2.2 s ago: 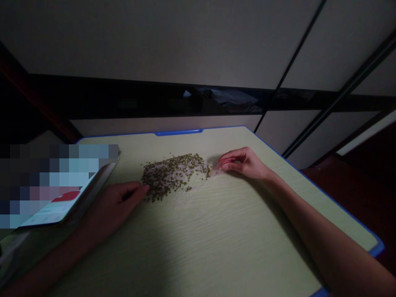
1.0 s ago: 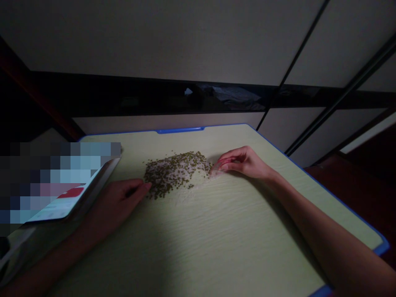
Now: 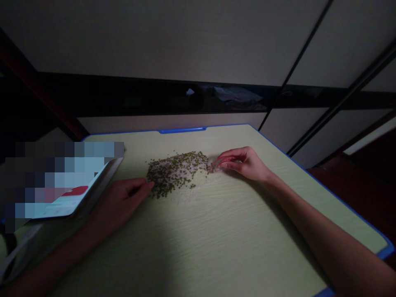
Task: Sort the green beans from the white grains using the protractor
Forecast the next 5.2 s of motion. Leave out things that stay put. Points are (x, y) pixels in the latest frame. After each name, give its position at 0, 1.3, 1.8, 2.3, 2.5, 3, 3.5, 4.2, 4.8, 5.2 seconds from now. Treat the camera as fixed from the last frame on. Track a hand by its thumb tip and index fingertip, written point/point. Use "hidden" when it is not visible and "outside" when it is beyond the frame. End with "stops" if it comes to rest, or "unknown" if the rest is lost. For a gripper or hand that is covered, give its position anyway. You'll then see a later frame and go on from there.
clear pink plastic protractor: (214, 166) (213, 166) (212, 165) (209, 164) (210, 165) (210, 166) (208, 166) (206, 166) (201, 169) (201, 175)
right hand: (221, 166)/(216, 163) (220, 167)/(213, 165) (220, 165)/(213, 161) (216, 165)/(210, 160) (217, 165)/(210, 161) (216, 167)/(210, 163) (215, 167)/(209, 163) (212, 168)/(206, 163) (206, 171)/(199, 167) (206, 174)/(200, 172)

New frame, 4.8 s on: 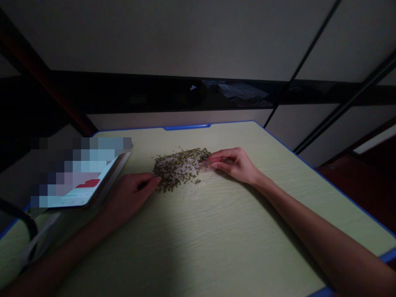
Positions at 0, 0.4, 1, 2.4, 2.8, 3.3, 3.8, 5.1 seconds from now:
clear pink plastic protractor: (206, 165) (207, 171) (208, 174) (202, 172) (203, 176) (200, 175) (194, 176) (195, 205)
right hand: (211, 166)/(204, 163) (211, 170)/(205, 167) (212, 174)/(207, 172) (208, 172)/(200, 170) (207, 176)/(200, 174) (205, 175)/(197, 175) (198, 177)/(192, 175) (210, 197)/(188, 213)

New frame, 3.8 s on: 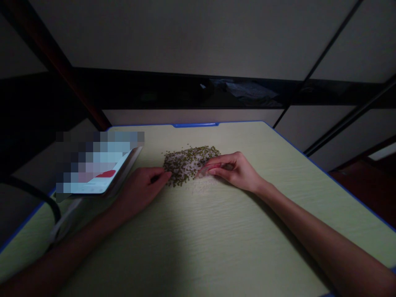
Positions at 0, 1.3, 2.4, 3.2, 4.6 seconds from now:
clear pink plastic protractor: (204, 172) (205, 199) (252, 208) hidden (260, 246)
small batch of white grains: (202, 186) hidden hidden hidden (267, 260)
right hand: (208, 173)/(201, 171) (219, 193)/(198, 207) (256, 179)/(233, 179) unknown

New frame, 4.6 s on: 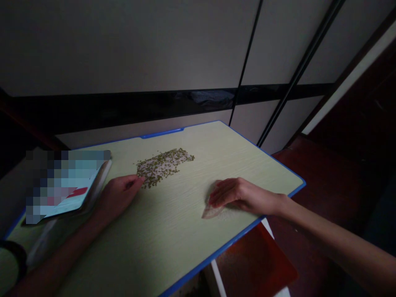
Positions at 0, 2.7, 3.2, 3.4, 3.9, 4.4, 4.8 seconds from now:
clear pink plastic protractor: (213, 207) (241, 218) (237, 202) (239, 207) (222, 171) (198, 150) (200, 155)
small batch of white grains: (218, 214) (247, 233) (241, 258) (241, 258) hidden hidden hidden
right hand: (222, 203)/(207, 216) (241, 215)/(232, 207) (241, 199)/(233, 194) (241, 201)/(234, 197) (226, 165)/(223, 161) (200, 146)/(199, 143) (201, 151)/(200, 149)

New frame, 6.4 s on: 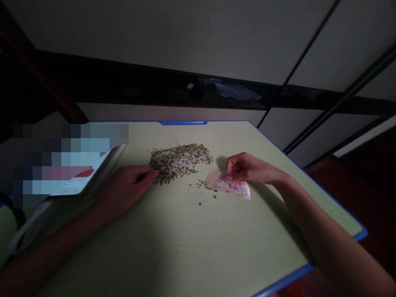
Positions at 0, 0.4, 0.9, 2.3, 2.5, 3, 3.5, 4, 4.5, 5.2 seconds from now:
clear pink plastic protractor: (228, 184) (228, 192) (212, 209) (223, 174) (222, 176) (224, 183) (222, 190) (225, 183) (224, 183) (221, 178)
small batch of green beans: (207, 191) (208, 197) (202, 216) (189, 234) stops
right hand: (225, 183)/(230, 177) (225, 192)/(233, 186) (210, 205)/(223, 197) (221, 174)/(215, 173) (221, 176)/(214, 175) (221, 180)/(216, 182) (220, 188)/(217, 190) (222, 180)/(219, 184) (221, 179)/(218, 181) (218, 175)/(211, 175)

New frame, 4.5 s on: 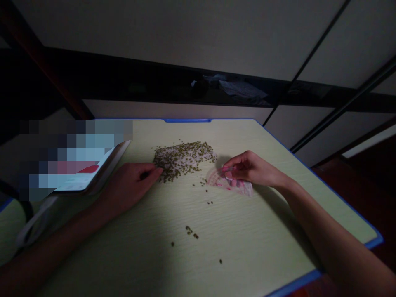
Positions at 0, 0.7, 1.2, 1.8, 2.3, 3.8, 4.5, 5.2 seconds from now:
clear pink plastic protractor: (229, 181) (225, 177) (224, 179) (223, 174) (218, 177) (229, 209) (208, 256) (174, 295)
small batch of green beans: (192, 233) (192, 233) (192, 233) (192, 233) (192, 233) (192, 233) (199, 268) outside
right hand: (226, 178)/(222, 180) (223, 174)/(215, 173) (221, 176)/(214, 176) (223, 172)/(215, 170) (216, 173)/(210, 174) (227, 204)/(221, 199) (207, 246)/(208, 242) (180, 284)/(165, 274)

